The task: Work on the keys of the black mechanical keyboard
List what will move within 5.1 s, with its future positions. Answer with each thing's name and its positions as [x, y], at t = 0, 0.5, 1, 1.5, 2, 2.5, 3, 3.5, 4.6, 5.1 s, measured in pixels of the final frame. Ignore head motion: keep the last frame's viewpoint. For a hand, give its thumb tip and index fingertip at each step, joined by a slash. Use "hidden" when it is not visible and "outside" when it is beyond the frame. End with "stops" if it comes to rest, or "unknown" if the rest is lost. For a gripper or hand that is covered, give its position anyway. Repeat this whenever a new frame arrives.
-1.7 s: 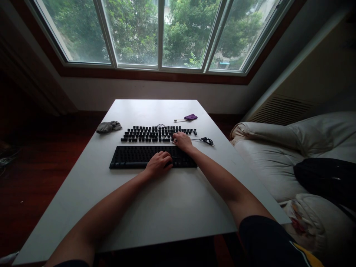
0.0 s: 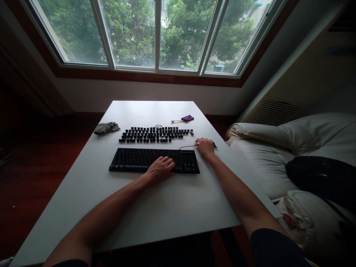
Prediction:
wire keycap puller: [197, 144] [229, 142] [207, 152] [199, 160] [205, 156] [195, 150] [197, 152] [198, 174] [201, 167] [186, 142]
bundled black keyboard cable: [213, 145] [213, 149] [207, 154] [201, 173] [200, 172] [200, 172] [200, 172] [190, 172] stops
left hand: [174, 174]/[172, 169] [176, 177]/[174, 171] [175, 173]/[172, 167] [175, 172]/[172, 166] [175, 173]/[172, 167] [174, 169]/[171, 164] [173, 167]/[170, 163] [172, 166]/[169, 162] [172, 170]/[171, 165] [173, 170]/[172, 165]
right hand: [197, 142]/[196, 143] [234, 133]/[229, 136] [208, 148]/[204, 147] [198, 161]/[194, 163] [202, 159]/[203, 161] [193, 152]/[194, 150] [196, 148]/[196, 149] [197, 171]/[197, 172] [201, 162]/[197, 160] [187, 144]/[185, 145]

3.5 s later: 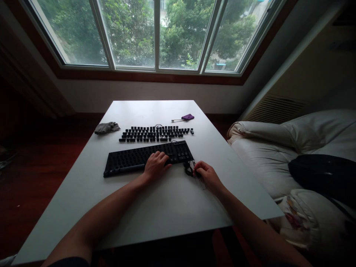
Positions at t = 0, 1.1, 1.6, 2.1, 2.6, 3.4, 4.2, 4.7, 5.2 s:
wire keycap puller: [197, 173] [200, 165] [185, 140] [185, 143] [191, 144] [182, 146] [183, 149] [184, 152] [184, 147]
right hand: [196, 169]/[196, 170] [200, 160]/[196, 158] [186, 142]/[185, 143] [187, 144]/[186, 138] [188, 144]/[187, 139] [183, 148]/[182, 147] [183, 153]/[183, 152] [185, 157]/[183, 156] [183, 152]/[182, 151]

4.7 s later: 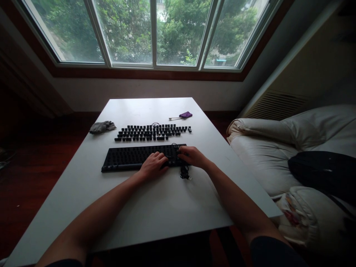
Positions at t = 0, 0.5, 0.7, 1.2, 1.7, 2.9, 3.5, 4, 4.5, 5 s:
wire keycap puller: [179, 151] [179, 147] [179, 148] [184, 143] [177, 149] [177, 151] [178, 152] [178, 155] [176, 157] [176, 152]
left hand: [168, 167]/[168, 162] [167, 167]/[167, 162] [166, 166]/[167, 161] [167, 166]/[166, 162] [168, 163]/[167, 159] [164, 160]/[165, 154] [164, 159]/[165, 155] [163, 158]/[164, 155] [163, 158]/[162, 156] [166, 160]/[163, 161]
right hand: [180, 156]/[178, 155] [178, 151]/[178, 151] [177, 152]/[178, 151] [181, 146]/[182, 146] [175, 153]/[176, 151] [174, 154]/[175, 153] [173, 156]/[174, 155] [172, 158]/[172, 156] [171, 160]/[170, 158] [172, 156]/[172, 155]

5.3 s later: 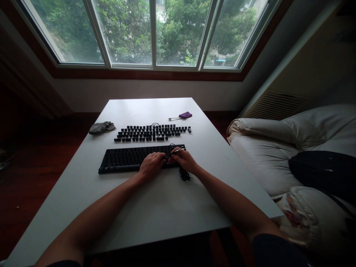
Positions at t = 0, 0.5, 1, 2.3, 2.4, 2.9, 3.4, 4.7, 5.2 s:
wire keycap puller: [176, 152] [176, 152] [182, 146] [182, 147] [184, 146] [185, 147] [180, 149] [173, 158] [183, 147]
black keycap: hidden hidden hidden hidden hidden hidden hidden [169, 158] [179, 145]
right hand: [172, 156]/[172, 154] [172, 157]/[172, 155] [181, 146]/[182, 147] [183, 146]/[183, 150] [183, 147]/[183, 149] [181, 146]/[181, 151] [179, 148]/[177, 152] [170, 161]/[167, 157] [180, 148]/[179, 145]

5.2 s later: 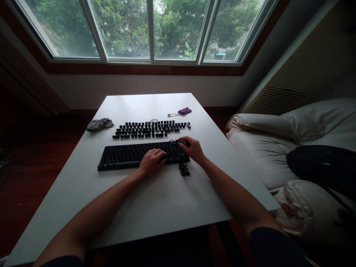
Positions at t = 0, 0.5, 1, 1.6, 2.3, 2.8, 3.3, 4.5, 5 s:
wire keycap puller: [183, 143] [181, 138] [177, 133] [174, 131] [175, 131] [181, 141] [179, 151] [177, 154] [176, 155]
black keycap: [179, 141] [176, 138] [172, 133] stops
right hand: [180, 144]/[179, 141] [179, 140]/[178, 138] [174, 135]/[174, 134] [171, 135]/[171, 132] [172, 134]/[172, 131] [179, 142]/[178, 143] [179, 156]/[178, 153] [180, 160]/[178, 156] [179, 158]/[179, 156]

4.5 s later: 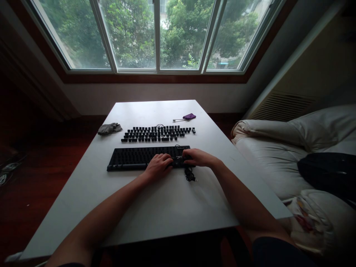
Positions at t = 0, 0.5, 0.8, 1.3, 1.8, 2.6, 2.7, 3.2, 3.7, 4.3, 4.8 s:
wire keycap puller: [183, 157] [182, 158] [183, 156] [193, 138] [189, 143] [188, 151] [189, 152] [189, 151] [187, 149] [190, 143] [184, 146]
left hand: [172, 167]/[174, 163] [172, 167]/[174, 163] [172, 165]/[174, 161] [172, 164]/[174, 161] [172, 164]/[174, 160] [171, 164]/[174, 161] [172, 164]/[174, 160] [172, 164]/[174, 160] [172, 164]/[174, 160] [172, 164]/[173, 160] [173, 161]/[173, 156]
right hand: [186, 163]/[184, 159] [186, 161]/[186, 159] [186, 160]/[186, 157] [192, 139]/[188, 144] [186, 145]/[185, 149] [185, 154]/[183, 154] [185, 155]/[183, 155] [184, 154]/[184, 152] [184, 152]/[184, 153] [187, 146]/[186, 149] [180, 151]/[178, 151]

